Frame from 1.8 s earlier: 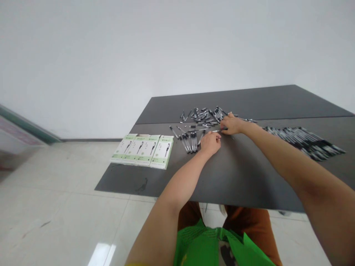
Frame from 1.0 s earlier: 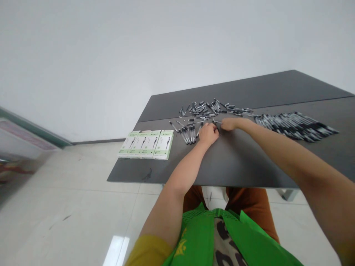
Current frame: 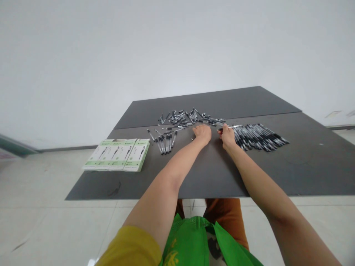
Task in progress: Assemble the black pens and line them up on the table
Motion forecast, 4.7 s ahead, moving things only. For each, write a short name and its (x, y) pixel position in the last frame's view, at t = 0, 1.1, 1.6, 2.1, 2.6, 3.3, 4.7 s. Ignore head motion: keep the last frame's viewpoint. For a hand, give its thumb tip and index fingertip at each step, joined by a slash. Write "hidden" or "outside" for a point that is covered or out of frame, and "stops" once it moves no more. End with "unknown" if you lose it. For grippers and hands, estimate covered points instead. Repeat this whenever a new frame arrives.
clear pen barrel with black grip: hidden (221, 129) (221, 129) (220, 128) (220, 127) (214, 131) (212, 132)
thin black ink refill: (202, 132) (209, 135) (210, 136) (209, 136) (208, 132) (203, 135) hidden
left hand: (208, 129)/(203, 128) (203, 140)/(210, 136) (203, 139)/(208, 140) (203, 138)/(208, 140) (202, 136)/(207, 137) (202, 136)/(199, 125) (194, 127)/(189, 116)

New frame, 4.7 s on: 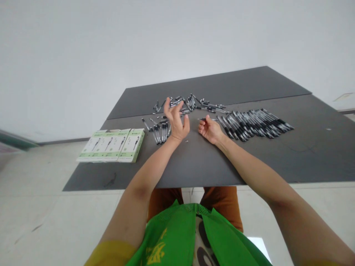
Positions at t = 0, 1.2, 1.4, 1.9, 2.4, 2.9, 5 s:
small silver pen tip: (187, 141) (189, 139) (192, 130) (195, 131) (192, 129) (192, 129) hidden
left hand: (189, 114)/(184, 101) (189, 137)/(189, 137) (192, 129)/(192, 129) (196, 131)/(195, 133) (192, 126)/(192, 129) (192, 129)/(191, 131) (194, 127)/(192, 126)
right hand: (204, 112)/(205, 121) (203, 118)/(206, 122) (201, 118)/(202, 124) (197, 120)/(201, 124) (195, 124)/(200, 124) (194, 124)/(200, 128) unknown

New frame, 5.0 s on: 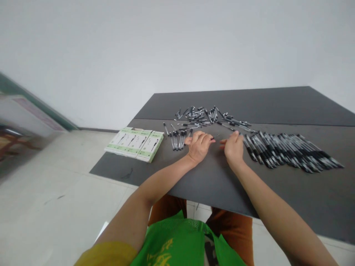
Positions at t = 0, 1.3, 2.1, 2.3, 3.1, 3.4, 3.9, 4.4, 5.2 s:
clear pen barrel with black grip: hidden (219, 142) (226, 142) (227, 141) (231, 142) (228, 145) (230, 151) (229, 155) (228, 156)
small silver pen tip: hidden (209, 137) (218, 137) (218, 137) (223, 137) (216, 142) hidden hidden hidden
clear and black pen cap: hidden hidden hidden hidden (215, 142) (214, 142) (214, 145) (214, 147) (210, 151)
left hand: (214, 140)/(212, 139) (207, 137)/(207, 138) (184, 125)/(186, 128) unknown

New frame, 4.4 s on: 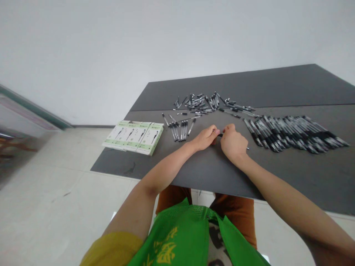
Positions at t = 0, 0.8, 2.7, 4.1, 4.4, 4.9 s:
clear pen barrel with black grip: (233, 142) (233, 143) (237, 134) (230, 131) (224, 128) (228, 128)
clear and black pen cap: (217, 134) (214, 139) (206, 164) (218, 143) (215, 137) (213, 137)
left hand: (221, 130)/(217, 136) (221, 136)/(207, 142) (204, 129)/(206, 131) (219, 143)/(217, 143) (221, 138)/(214, 137) (221, 136)/(212, 136)
right hand: (226, 130)/(226, 131) (222, 133)/(224, 134) (235, 129)/(241, 128) (226, 135)/(228, 140) (218, 125)/(225, 133) (219, 123)/(225, 135)

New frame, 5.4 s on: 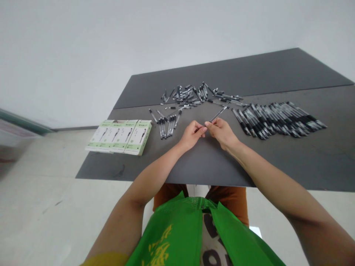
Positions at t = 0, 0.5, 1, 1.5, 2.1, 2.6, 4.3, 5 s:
clear pen barrel with black grip: (214, 118) (208, 119) (206, 117) (212, 118) (233, 120) (235, 117) (242, 117) (242, 117)
clear and black pen cap: (201, 128) (199, 128) (200, 131) (213, 128) hidden hidden hidden (244, 130)
left hand: (208, 128)/(202, 130) (203, 122)/(200, 121) (192, 116)/(199, 121) (202, 121)/(196, 117) (208, 129)/(201, 120) (209, 134)/(206, 124) (214, 140)/(217, 138) (214, 139)/(217, 138)
right hand: (202, 122)/(212, 126) (197, 125)/(205, 127) (200, 125)/(205, 129) (210, 126)/(211, 131) (233, 127)/(239, 124) (243, 117)/(241, 117) (246, 134)/(252, 135) (255, 135)/(249, 128)

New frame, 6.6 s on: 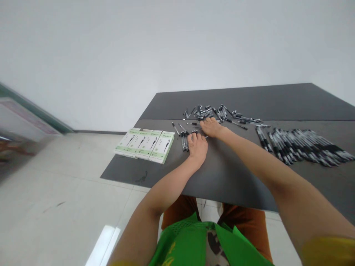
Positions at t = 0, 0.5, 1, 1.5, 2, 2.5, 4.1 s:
clear pen barrel with black grip: (204, 138) (207, 137) (211, 137) (213, 139) (221, 142) (226, 142) (230, 151)
thin black ink refill: hidden hidden hidden (213, 127) (221, 130) (263, 124) (261, 126)
left hand: (201, 140)/(202, 139) (202, 140)/(202, 139) (202, 140)/(203, 140) (203, 141)/(203, 140) (210, 141)/(213, 137) (233, 145)/(232, 143) (240, 148)/(239, 147)
right hand: (204, 127)/(203, 126) (215, 127)/(212, 125) (218, 129)/(216, 125) (220, 128)/(219, 123) (224, 136)/(228, 136) (257, 131)/(239, 136) (253, 140)/(245, 128)

